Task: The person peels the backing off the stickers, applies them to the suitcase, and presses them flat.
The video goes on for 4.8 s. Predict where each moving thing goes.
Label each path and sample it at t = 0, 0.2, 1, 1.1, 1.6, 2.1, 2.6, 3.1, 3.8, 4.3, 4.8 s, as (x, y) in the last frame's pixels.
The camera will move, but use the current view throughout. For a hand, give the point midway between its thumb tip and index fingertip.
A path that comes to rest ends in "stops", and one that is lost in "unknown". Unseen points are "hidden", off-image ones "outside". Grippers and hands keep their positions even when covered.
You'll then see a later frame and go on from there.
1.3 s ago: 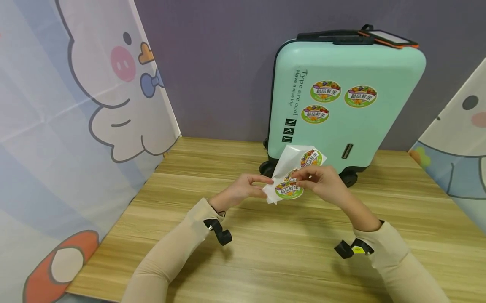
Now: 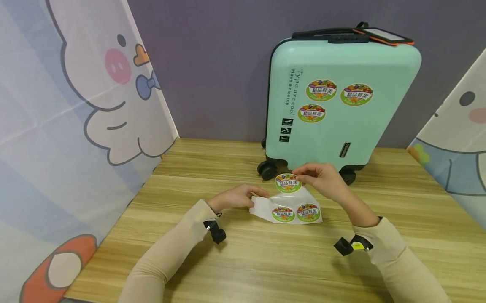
oval fruit sticker: (289, 183) (290, 181) (293, 175) (294, 175) (301, 167) (308, 160) (314, 153) (321, 146) (329, 137) (337, 131) (343, 123)
oval fruit sticker: (283, 214) (296, 222) stops
left hand: (259, 204) (260, 199) (281, 173) (282, 173) (290, 164) (297, 155) (304, 148) (311, 141) (320, 135) (328, 132) (335, 127)
right hand: (297, 177) (299, 176) (303, 170) (304, 169) (312, 161) (322, 154) (328, 147) (338, 139) (349, 129) (359, 123) (363, 119)

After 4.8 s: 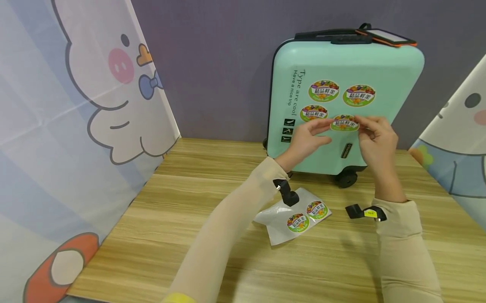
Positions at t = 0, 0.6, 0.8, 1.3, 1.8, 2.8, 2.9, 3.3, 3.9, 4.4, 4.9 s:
left hand: (337, 128) (338, 123) (338, 123) (336, 123) (339, 123) (316, 128) (315, 127) (313, 130) (318, 151) (317, 172) (315, 195)
right hand: (365, 120) (366, 120) (370, 118) (372, 115) (364, 116) (336, 123) (343, 123) (365, 119) (353, 135) (339, 164) (333, 183)

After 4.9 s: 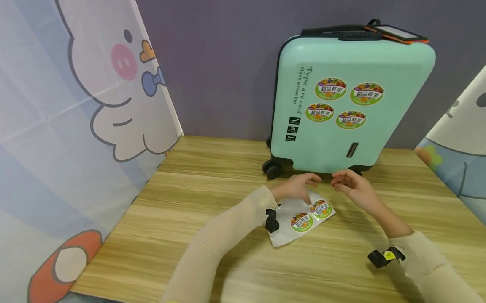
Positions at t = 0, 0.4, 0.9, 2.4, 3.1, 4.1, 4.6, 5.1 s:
white sticker backing sheet: (296, 217) (295, 218) (294, 218) (287, 214) (285, 212) (284, 212) (284, 210) (281, 209)
oval fruit sticker: (321, 209) (319, 210) (318, 209) (314, 193) (314, 195) (311, 194) (312, 193) (319, 190)
oval fruit sticker: (301, 222) (300, 223) (297, 220) (298, 212) (294, 213) (294, 212) (294, 209) (291, 208)
left hand: (319, 195) (314, 198) (315, 202) (313, 179) (314, 178) (308, 176) (306, 175) (303, 176)
right hand: (338, 183) (334, 192) (327, 200) (319, 187) (316, 187) (318, 191) (321, 190) (328, 189)

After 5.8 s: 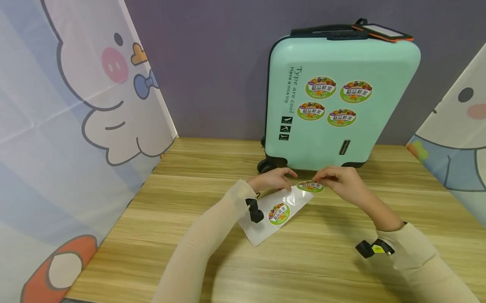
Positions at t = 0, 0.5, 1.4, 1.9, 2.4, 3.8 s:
oval fruit sticker: (310, 186) (308, 183) (307, 177) (307, 172) (307, 165) (306, 142)
left hand: (297, 186) (295, 190) (299, 178) (299, 171) (299, 164) (298, 140)
right hand: (319, 183) (318, 179) (317, 173) (316, 166) (317, 158) (316, 133)

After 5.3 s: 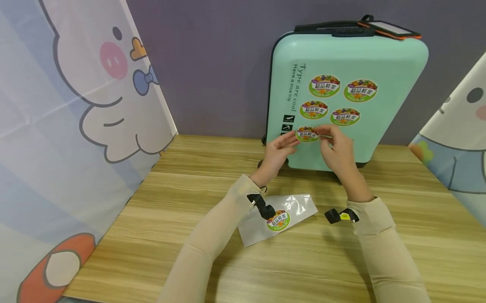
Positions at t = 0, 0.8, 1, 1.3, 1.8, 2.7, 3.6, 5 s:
left hand: (298, 139) (296, 137) (296, 137) (296, 139) (296, 142) (291, 144) (292, 151) (282, 195)
right hand: (324, 132) (332, 129) (323, 130) (316, 132) (317, 131) (307, 131) (318, 134) (303, 173)

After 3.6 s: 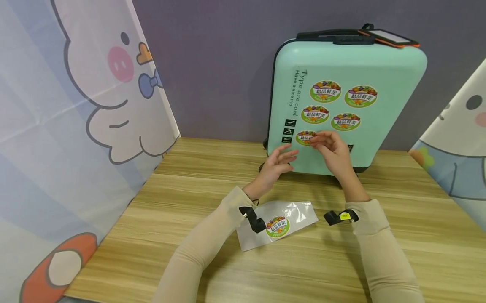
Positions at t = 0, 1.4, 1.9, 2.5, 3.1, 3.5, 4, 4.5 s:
white sticker backing sheet: (276, 224) (276, 224) (275, 225) (275, 224) (274, 220) (275, 207) (280, 204) (282, 207)
oval fruit sticker: (277, 226) (277, 226) (277, 229) (276, 228) (276, 223) (284, 207) (290, 203) (294, 202)
left hand: (294, 154) (284, 197) (287, 212) (286, 219) (283, 208) (285, 190) (287, 185) (288, 185)
right hand: (319, 138) (305, 176) (301, 191) (297, 202) (292, 211) (290, 206) (293, 201) (295, 197)

